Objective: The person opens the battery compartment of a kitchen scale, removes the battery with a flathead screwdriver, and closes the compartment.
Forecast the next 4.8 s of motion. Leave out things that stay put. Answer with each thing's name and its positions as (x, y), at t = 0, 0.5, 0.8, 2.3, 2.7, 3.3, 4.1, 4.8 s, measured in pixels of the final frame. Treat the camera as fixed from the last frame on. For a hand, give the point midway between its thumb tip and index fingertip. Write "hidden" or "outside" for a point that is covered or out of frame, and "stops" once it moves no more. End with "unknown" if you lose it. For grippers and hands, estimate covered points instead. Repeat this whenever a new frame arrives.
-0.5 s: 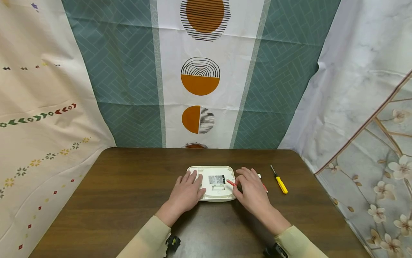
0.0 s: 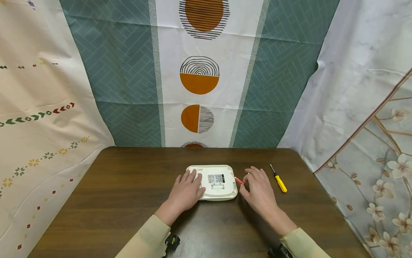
red battery: (239, 181) (247, 181) (252, 182) (255, 190) stops
right hand: (242, 186) (251, 186) (257, 187) (259, 196) (259, 198) (258, 197) (255, 182) (255, 173)

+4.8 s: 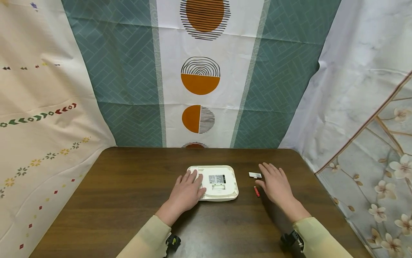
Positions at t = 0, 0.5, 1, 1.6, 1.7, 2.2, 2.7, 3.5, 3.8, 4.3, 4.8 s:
white battery compartment cover: (255, 175) (255, 175) (255, 175) (254, 175) (254, 175) (254, 174) (254, 174) (254, 173) (251, 170) (242, 168) (235, 172)
right hand: (256, 174) (258, 171) (256, 171) (255, 175) (255, 175) (256, 176) (258, 178) (257, 176) (254, 173) (246, 171) (238, 174)

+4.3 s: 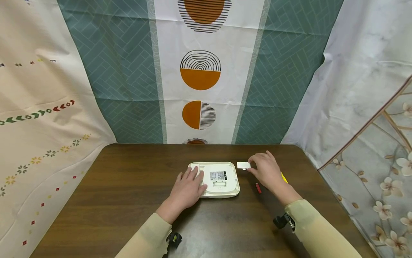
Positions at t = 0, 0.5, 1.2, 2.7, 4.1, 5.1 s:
white battery compartment cover: (243, 166) (236, 170) (224, 176) (219, 183) stops
right hand: (247, 168) (240, 171) (229, 178) (225, 186) (222, 185) (222, 178)

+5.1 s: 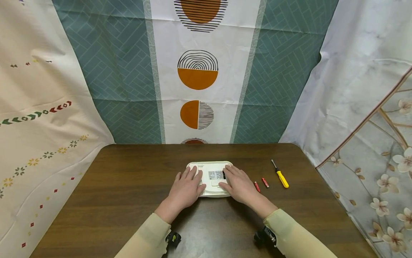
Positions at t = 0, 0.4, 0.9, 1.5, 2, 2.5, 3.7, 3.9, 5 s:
pale green kitchen scale: (211, 179) (211, 179) (211, 179) (211, 179) (211, 179) (211, 180) (210, 178) (210, 177) (213, 170)
left hand: (201, 179) (201, 179) (201, 179) (201, 179) (199, 184) (199, 188) (200, 188) (201, 186) (195, 170)
right hand: (220, 177) (220, 177) (220, 178) (221, 182) (223, 184) (222, 186) (220, 185) (219, 183) (229, 160)

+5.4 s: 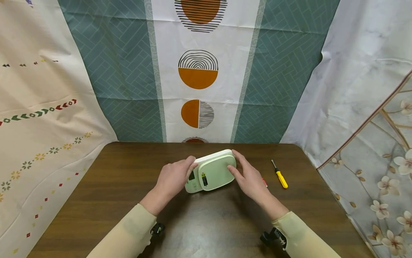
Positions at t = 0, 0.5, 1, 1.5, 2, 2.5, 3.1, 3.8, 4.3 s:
pale green kitchen scale: (210, 172) (208, 177) (206, 179) (206, 181) (205, 182) (207, 180) (208, 180) (212, 180) (212, 181)
left hand: (193, 166) (191, 164) (185, 168) (184, 172) (184, 174) (188, 177) (191, 180) (197, 184) (195, 185)
right hand: (228, 159) (225, 165) (224, 182) (223, 188) (221, 184) (220, 176) (220, 169) stops

